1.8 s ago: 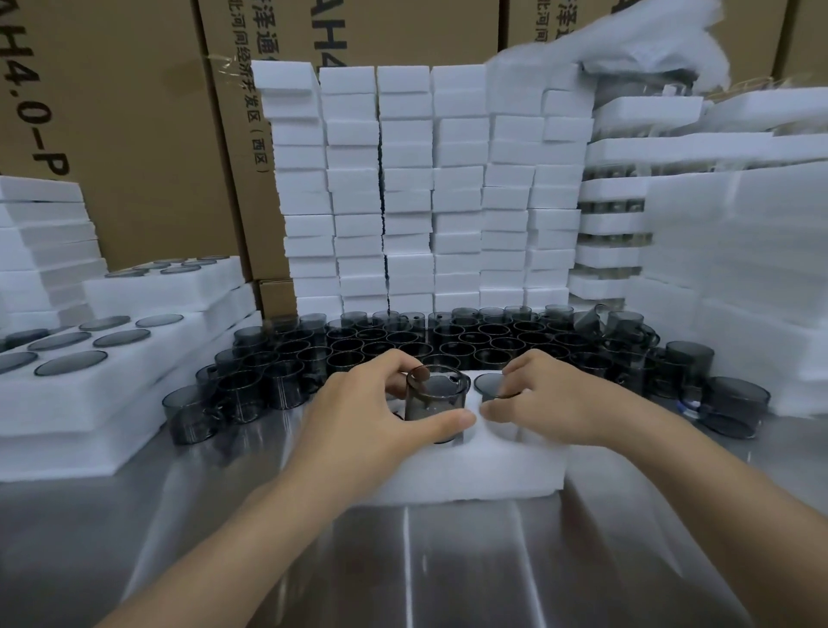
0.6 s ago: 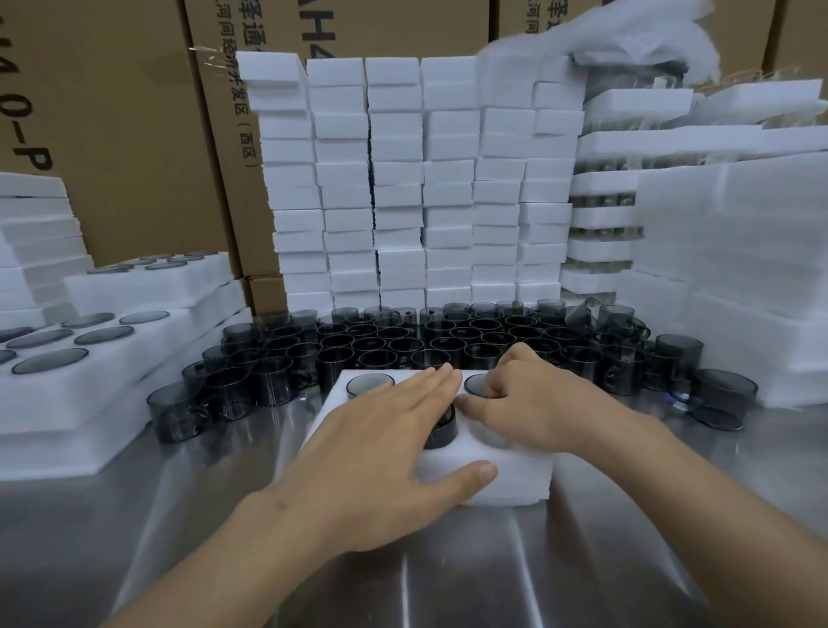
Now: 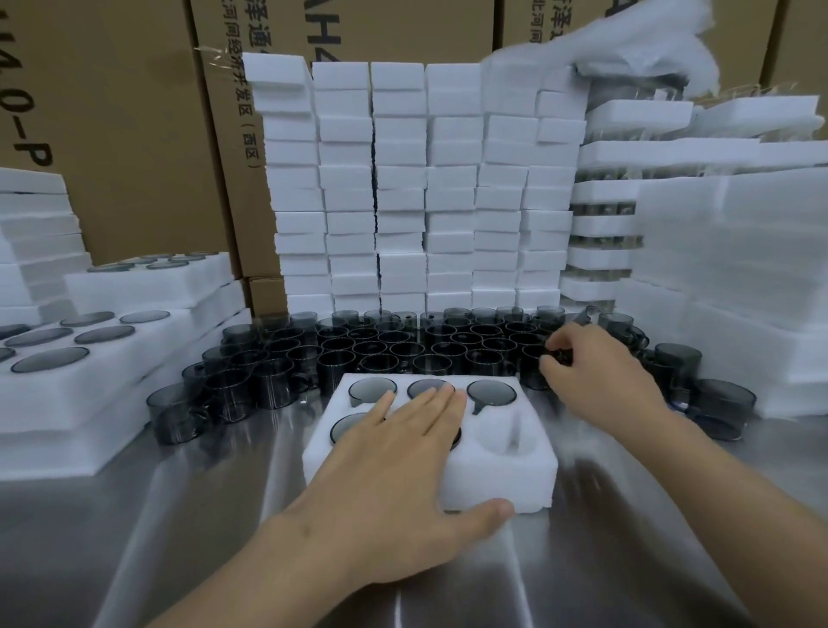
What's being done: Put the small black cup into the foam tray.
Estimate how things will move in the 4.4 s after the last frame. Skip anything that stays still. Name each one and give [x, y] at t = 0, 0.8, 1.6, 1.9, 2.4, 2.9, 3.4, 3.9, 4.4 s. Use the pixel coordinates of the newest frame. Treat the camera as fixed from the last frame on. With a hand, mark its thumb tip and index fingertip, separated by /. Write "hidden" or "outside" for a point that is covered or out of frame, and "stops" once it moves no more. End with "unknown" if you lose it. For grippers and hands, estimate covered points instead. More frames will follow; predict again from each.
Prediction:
small smoky black glass cup: [453, 435] [429, 432] stops
small smoky black glass cup: [541, 366] [510, 324] [400, 288] [412, 312] [411, 300] [428, 303] [441, 335] [434, 339] [445, 344]
left hand: [517, 497]/[476, 366] [419, 378]/[408, 317] [409, 326]/[363, 248] [380, 296]/[423, 318] [394, 312]/[408, 309] [377, 306]/[386, 283] [400, 334]/[416, 308] [394, 334]/[397, 307] [390, 336]/[395, 312]
right hand: [544, 355]/[543, 350] [502, 329]/[498, 300] [444, 345]/[440, 272] [428, 366]/[434, 273] [429, 351]/[436, 292] [437, 346]/[453, 272] [434, 368]/[452, 305] [423, 379]/[440, 299] [428, 376]/[440, 313]

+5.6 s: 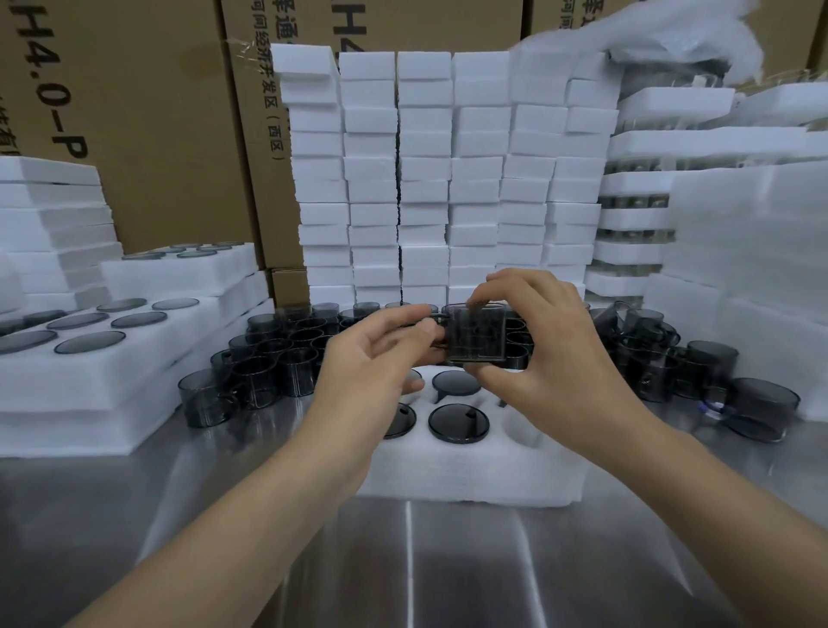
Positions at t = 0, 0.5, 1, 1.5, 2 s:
small smoky black glass cup: [475, 333] [483, 347] [485, 366] [531, 410] [531, 426]
left hand: [427, 326]/[430, 309] [434, 332]/[439, 325] [453, 375]/[469, 365] [448, 371]/[466, 374] [428, 360]/[449, 364]
right hand: [473, 366]/[467, 308] [481, 336]/[465, 325] [474, 341]/[457, 358] [499, 394]/[522, 391] [469, 328]/[457, 305]

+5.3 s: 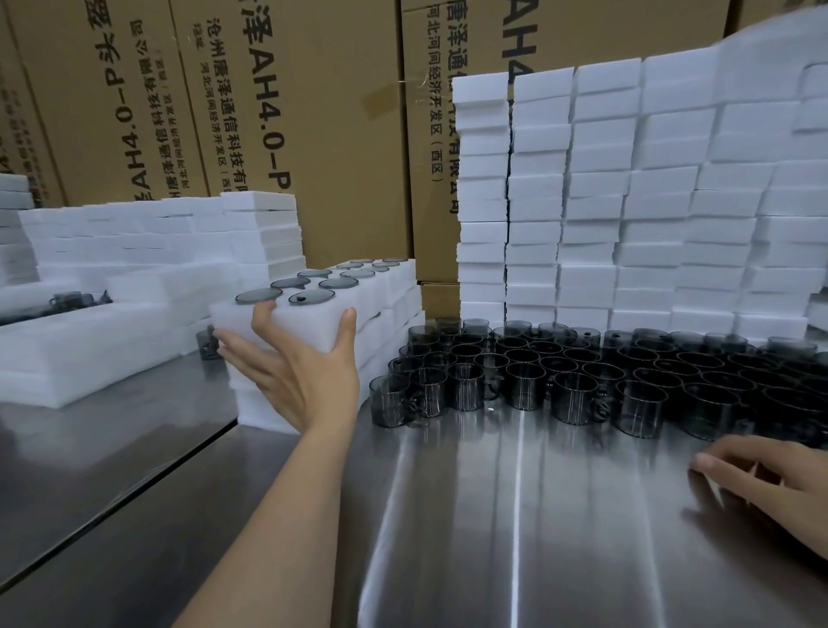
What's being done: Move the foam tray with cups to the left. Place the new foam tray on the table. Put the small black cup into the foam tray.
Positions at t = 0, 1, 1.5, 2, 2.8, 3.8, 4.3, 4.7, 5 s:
white foam tray: hidden outside outside outside [739, 484] [657, 470] [667, 457] [686, 492] [686, 492]
small smoky black glass cup: hidden hidden hidden hidden hidden hidden [674, 373] [652, 361] [619, 365]
left hand: [350, 312]/[278, 306] [707, 546]/[736, 474] unknown
right hand: [671, 374]/[667, 386] [700, 470]/[692, 463] outside outside [777, 388]/[783, 337] [673, 406]/[666, 426] [712, 389]/[698, 390] [677, 344]/[655, 347] [655, 372]/[646, 345]

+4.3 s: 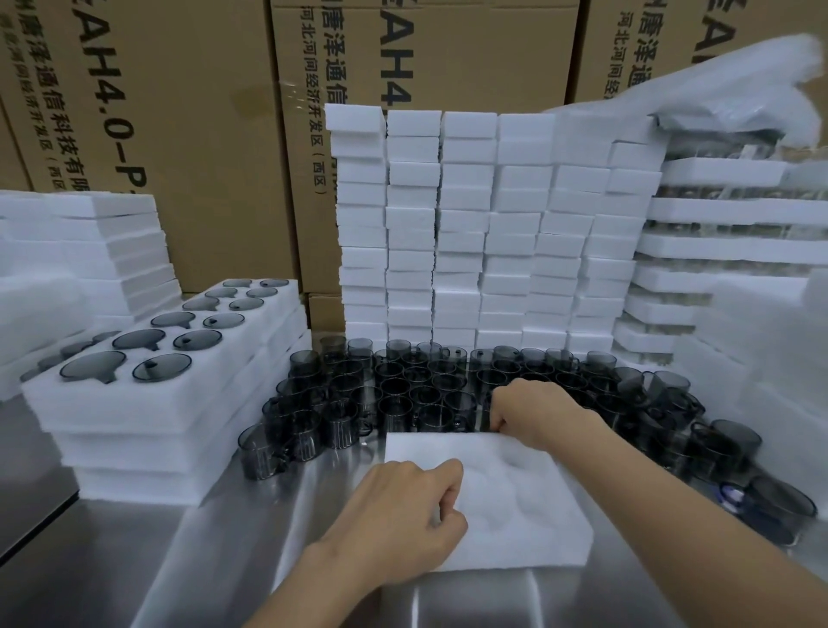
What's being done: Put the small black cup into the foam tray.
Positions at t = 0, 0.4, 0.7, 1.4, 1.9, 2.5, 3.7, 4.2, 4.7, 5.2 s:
white foam tray: [484, 501] [494, 530] stops
small smoky black glass cup: [505, 412] [486, 407] [452, 426] [473, 414] [469, 411] [470, 426] [480, 428] [509, 443] [541, 435] [552, 450]
left hand: [447, 508]/[438, 502] [449, 447]/[446, 426] [448, 423]/[452, 418] [434, 397]/[462, 425] [467, 439]/[452, 371] [464, 464]/[458, 386] [472, 479]/[465, 390] [443, 481]/[446, 427] [442, 485]/[430, 493] [441, 483]/[429, 494]
right hand: [530, 423]/[519, 428] [504, 394]/[490, 394] [480, 430]/[472, 410] [500, 413]/[480, 436] [478, 447]/[498, 398] [480, 465]/[489, 402] [478, 469]/[490, 403] [501, 457]/[513, 418] [529, 471]/[527, 418] [571, 478]/[532, 437]

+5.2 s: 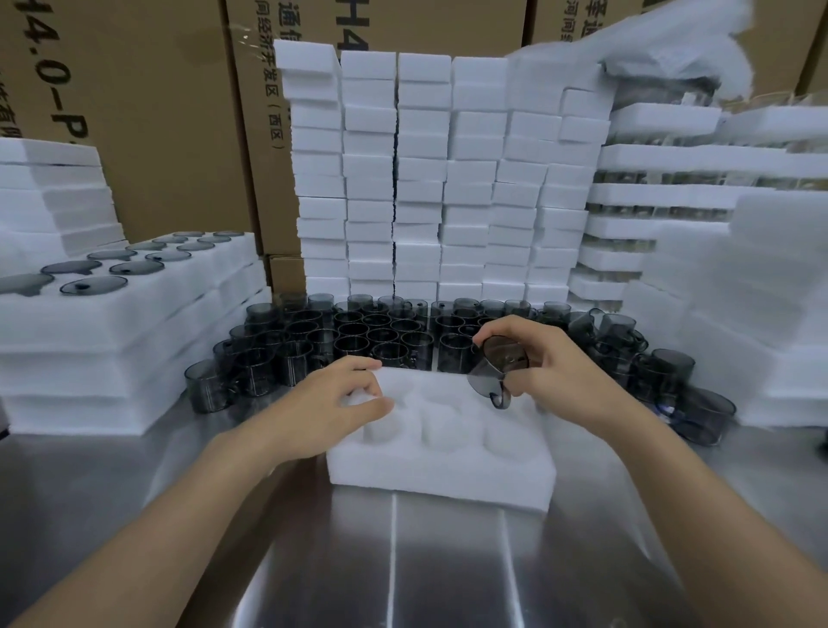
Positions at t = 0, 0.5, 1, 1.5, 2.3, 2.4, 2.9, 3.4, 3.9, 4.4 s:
small smoky black glass cup: [499, 368] [510, 374] [516, 386] [507, 420] [504, 434] stops
small smoky black glass cup: [702, 416] [702, 416] [702, 416] [702, 416] [702, 416] [702, 416] [702, 416] [675, 414] [649, 412] [526, 353]
left hand: [390, 399]/[380, 412] [392, 399]/[383, 413] [393, 398]/[383, 413] [392, 398]/[382, 415] [393, 397]/[382, 417] [394, 397]/[383, 416] [394, 399]/[382, 418] [395, 397]/[385, 418] [396, 398]/[384, 418] [397, 389]/[396, 364]
right hand: [514, 386]/[477, 348] [483, 361]/[508, 350] [493, 364]/[501, 357] [474, 407]/[507, 407] [547, 287]/[571, 336] [582, 311]/[585, 345] [632, 390]/[633, 366] [619, 360]/[626, 339] [620, 400]/[617, 370] [499, 363]/[499, 323]

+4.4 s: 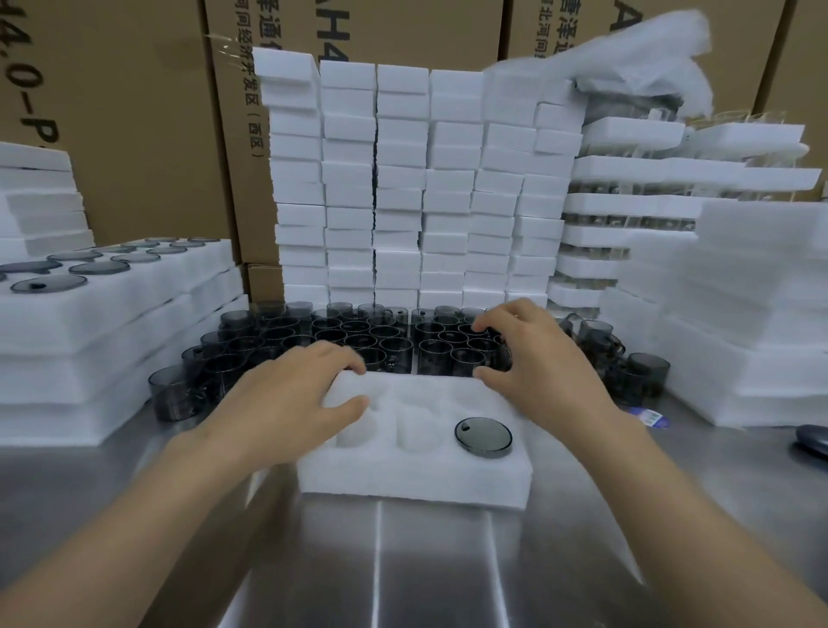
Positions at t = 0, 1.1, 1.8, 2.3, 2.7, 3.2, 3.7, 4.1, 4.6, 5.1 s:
small smoky black glass cup: [502, 352] [357, 340] [364, 324] [372, 326] [372, 327] [367, 332] [375, 336] [442, 355] [451, 365] [439, 385]
left hand: [371, 390]/[371, 366] [381, 376]/[360, 294] [400, 360]/[370, 278] [391, 331]/[370, 290] [386, 323]/[397, 297] [389, 327]/[408, 329] [408, 344]/[405, 343] [370, 399]/[373, 406] [366, 395]/[327, 426] [366, 395]/[313, 420]
right hand: [476, 364]/[475, 324] [386, 368]/[407, 300] [436, 316]/[379, 309] [403, 362]/[404, 289] [417, 330]/[420, 300] [433, 300]/[411, 349] [418, 324]/[419, 332] [446, 328]/[466, 328] [457, 350]/[460, 339] [441, 366]/[441, 347]

